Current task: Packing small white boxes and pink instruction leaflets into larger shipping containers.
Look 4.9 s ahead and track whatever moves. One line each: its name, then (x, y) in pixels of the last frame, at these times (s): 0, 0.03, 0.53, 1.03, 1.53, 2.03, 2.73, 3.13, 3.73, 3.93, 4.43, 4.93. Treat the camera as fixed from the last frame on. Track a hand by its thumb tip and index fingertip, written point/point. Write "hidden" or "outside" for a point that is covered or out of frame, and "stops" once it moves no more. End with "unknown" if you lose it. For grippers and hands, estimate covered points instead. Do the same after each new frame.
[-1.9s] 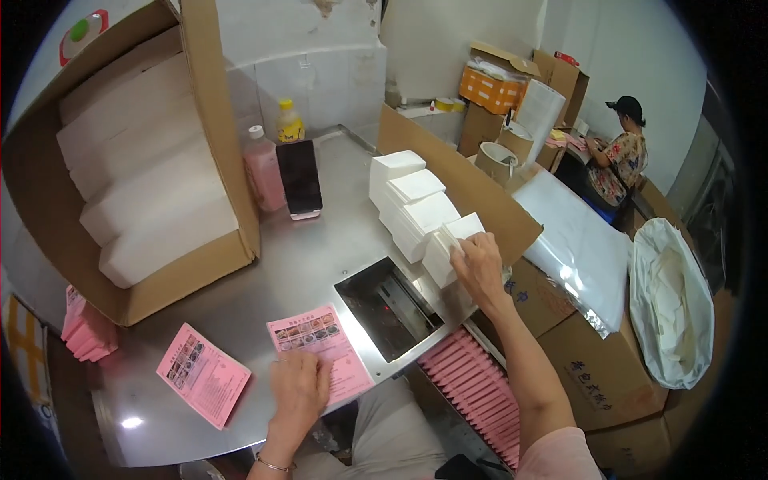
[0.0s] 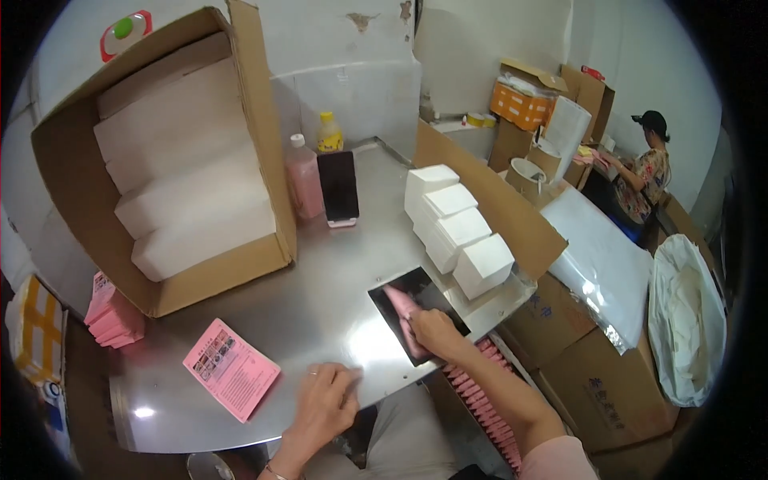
pink printed sleeve: (404, 318) (402, 318) (435, 316) hidden hidden hidden hidden hidden hidden hidden hidden hidden
pink printed sleeve: (232, 368) (232, 368) (256, 345) (369, 356) (370, 334) (376, 338) (378, 311) (432, 317) hidden hidden hidden hidden
pink printed sleeve: hidden hidden hidden (231, 370) (231, 370) (231, 370) (231, 370) (228, 365) (365, 355) (382, 365) (352, 356) (374, 353)
white tissue bundle: hidden hidden hidden hidden hidden hidden hidden hidden (480, 254) (396, 321) hidden hidden
left hand: (350, 389)/(350, 352) (339, 392)/(340, 362) (266, 378)/(263, 370) (373, 373)/(366, 367) (380, 375)/(353, 336) (383, 375)/(352, 351) (380, 373)/(369, 334) (233, 391)/(223, 378) (368, 371)/(365, 366) (376, 384)/(368, 359) (365, 381)/(348, 349) (375, 379)/(356, 356)
right hand: (406, 331)/(407, 324) (410, 331)/(411, 324) (476, 267)/(479, 268) (479, 271)/(479, 255) (364, 363)/(357, 346) (475, 271)/(476, 263) (376, 331)/(381, 321) (462, 282)/(465, 269) (480, 273)/(478, 265) (418, 348)/(406, 329) (433, 316)/(432, 297) (474, 284)/(471, 269)

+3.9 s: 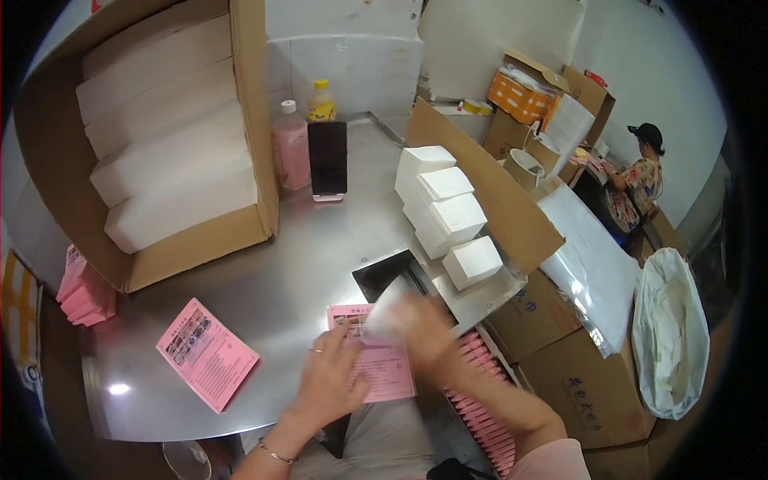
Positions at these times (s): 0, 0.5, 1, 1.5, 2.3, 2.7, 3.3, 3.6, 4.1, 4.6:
pink printed sleeve: (372, 354) (341, 343) (364, 341) (376, 307) (433, 315) hidden hidden hidden hidden hidden
pink printed sleeve: (208, 354) (208, 354) (208, 354) (208, 354) (376, 356) (366, 324) (360, 336) (371, 336) (397, 303) (432, 310)
pink printed sleeve: hidden hidden hidden hidden (213, 354) (213, 354) (213, 354) (213, 354) (213, 354) (329, 344)
white tissue bundle: hidden hidden hidden (479, 262) (446, 268) hidden hidden hidden hidden hidden
white tissue bundle: hidden hidden hidden hidden hidden (478, 264) (475, 261) (363, 378) hidden hidden
left hand: (364, 373)/(357, 346) (352, 369)/(336, 334) (363, 368)/(344, 342) (349, 375)/(349, 329) (370, 378)/(368, 361) (376, 369)/(354, 319) (369, 368)/(348, 344) (357, 377)/(349, 332) (293, 381)/(294, 361) (310, 374)/(314, 361)
right hand: (411, 338)/(400, 317) (428, 306)/(429, 285) (471, 275)/(469, 259) (374, 313)/(374, 304) (449, 299)/(448, 276) (358, 356)/(353, 342) (473, 277)/(470, 262) (368, 394)/(355, 377) (415, 314)/(416, 304) (466, 278)/(470, 264)

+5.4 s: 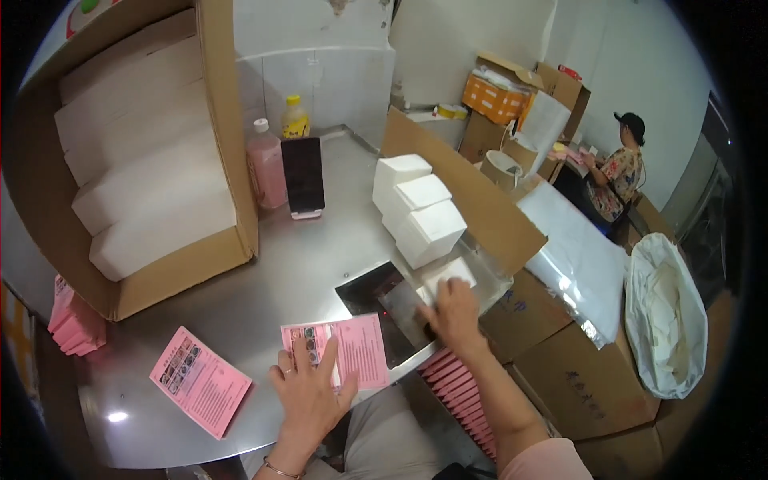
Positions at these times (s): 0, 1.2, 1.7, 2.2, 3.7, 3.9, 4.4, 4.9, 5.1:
pink printed sleeve: (337, 353) (349, 349) (342, 342) (378, 326) hidden hidden hidden hidden hidden
pink printed sleeve: (200, 382) (200, 382) (200, 382) (200, 382) (335, 334) (330, 354) (355, 354) (371, 316) (377, 309)
white tissue bundle: hidden (437, 217) (348, 380) hidden hidden hidden hidden hidden hidden
left hand: (349, 376)/(329, 347) (358, 368)/(336, 346) (341, 391)/(327, 346) (308, 407)/(305, 383) (359, 378)/(327, 333) (353, 385)/(330, 354) (359, 387)/(338, 359) (333, 397)/(326, 355) (275, 410)/(270, 388)
right hand: (432, 296)/(438, 285) (428, 231)/(429, 234) (358, 399)/(340, 386) (390, 317)/(397, 314) (345, 364)/(332, 350) (421, 293)/(424, 278) (443, 282)/(437, 260) (366, 332)/(367, 320) (396, 315)/(397, 311)

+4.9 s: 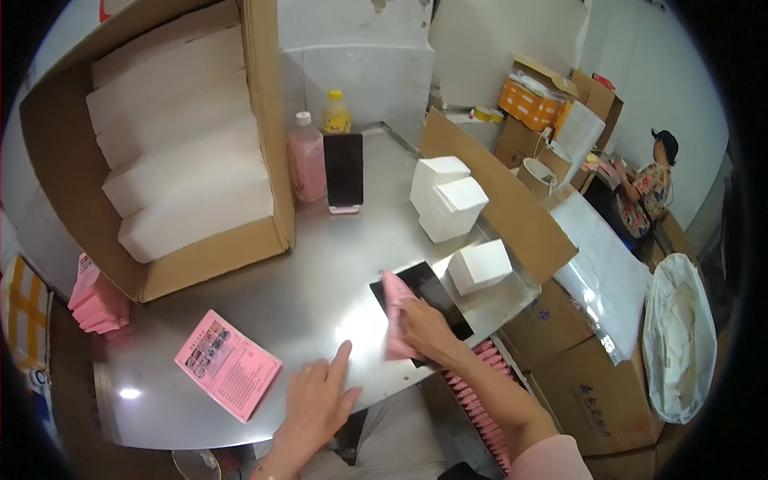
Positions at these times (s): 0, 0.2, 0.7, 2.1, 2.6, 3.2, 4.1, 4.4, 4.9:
pink printed sleeve: (398, 314) (406, 308) (439, 322) hidden hidden hidden hidden hidden hidden
pink printed sleeve: (228, 365) (228, 365) (328, 362) (381, 343) (368, 333) (433, 313) hidden hidden hidden
pink printed sleeve: hidden hidden (228, 365) (228, 365) (228, 365) (228, 359) (380, 358) (370, 332) (373, 341)
white tissue bundle: hidden hidden hidden (479, 257) (376, 358) hidden hidden hidden hidden
white tissue bundle: hidden hidden hidden hidden hidden (471, 257) (443, 277) hidden hidden
left hand: (354, 392)/(353, 350) (296, 401)/(294, 380) (319, 388)/(325, 376) (391, 370)/(374, 340) (370, 383)/(363, 335) (238, 394)/(229, 375) (379, 382)/(376, 367) (380, 382)/(367, 337) (381, 368)/(363, 340)
right hand: (392, 329)/(394, 317) (424, 314)/(426, 311) (469, 266)/(471, 266) (469, 276)/(470, 267) (371, 383)/(363, 365) (451, 284)/(458, 268) (450, 303)/(442, 282) (370, 356)/(366, 341) (463, 277)/(467, 276)

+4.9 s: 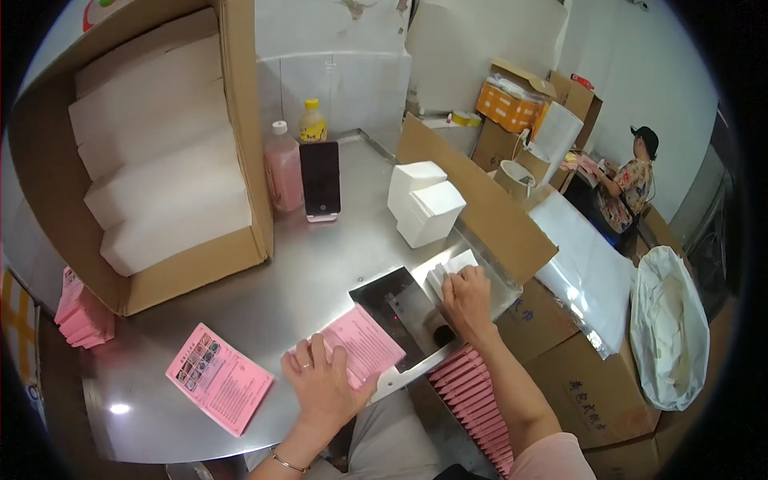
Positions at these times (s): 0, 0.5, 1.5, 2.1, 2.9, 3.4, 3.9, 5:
pink printed sleeve: (358, 348) (365, 349) (425, 328) hidden hidden hidden hidden hidden
pink printed sleeve: (220, 378) (220, 378) (335, 370) (348, 339) (369, 372) (378, 325) (418, 317) hidden
pink printed sleeve: hidden hidden (218, 377) (218, 377) (218, 377) (218, 377) (216, 345) (322, 344)
white tissue bundle: (456, 266) (357, 390) hidden hidden hidden hidden hidden hidden
white tissue bundle: hidden hidden hidden (451, 274) (386, 320) hidden hidden hidden
left hand: (366, 375)/(347, 347) (358, 391)/(349, 346) (332, 393)/(337, 381) (359, 380)/(334, 344) (363, 397)/(358, 366) (353, 411)/(351, 379) (246, 384)/(230, 349) (330, 379)/(329, 369)
right hand: (444, 282)/(448, 280) (367, 401)/(348, 384) (454, 282)/(452, 264) (360, 367)/(349, 347) (405, 352)/(392, 333) (378, 332)/(378, 325) (434, 288)/(434, 284) (433, 213)/(433, 211)

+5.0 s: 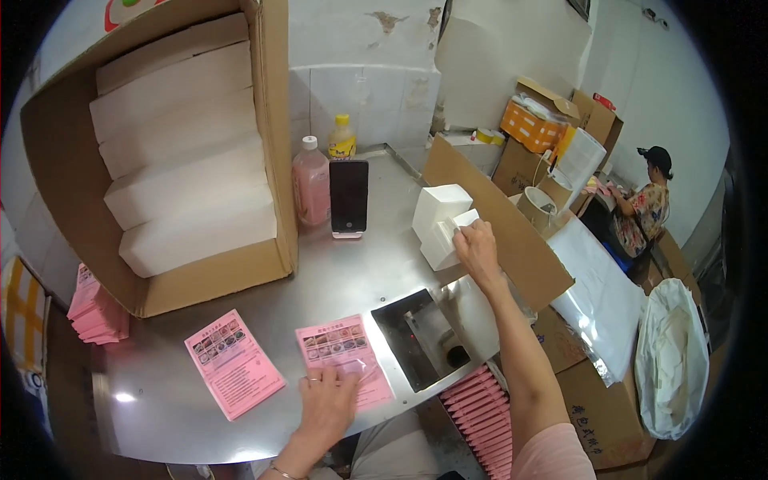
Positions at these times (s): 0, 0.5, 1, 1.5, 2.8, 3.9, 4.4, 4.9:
pink printed sleeve: (343, 361) (366, 360) (358, 371) (363, 372) (378, 368) (443, 362) hidden hidden
pink printed sleeve: (234, 364) (234, 364) (234, 364) (234, 364) (234, 364) (385, 377) (364, 377) (381, 372)
white tissue stack: (446, 241) (446, 241) (438, 241) (456, 280) (479, 302) stops
white tissue stack: (437, 210) (437, 210) (424, 208) (438, 252) (468, 260) stops
white tissue bundle: (463, 222) (369, 404) hidden hidden hidden hidden hidden hidden
left hand: (347, 393)/(346, 384) (370, 405)/(351, 364) (373, 401)/(357, 373) (372, 398)/(359, 370) (372, 405)/(371, 365) (377, 408)/(384, 391) (383, 401)/(369, 364) (386, 399)/(366, 378)
right hand: (457, 237)/(457, 234) (379, 412)/(362, 402) (451, 221)/(447, 212) (444, 228)/(455, 237) (375, 400)/(365, 382) (463, 325)/(459, 305) (398, 392)/(390, 372) (478, 306)/(479, 296)

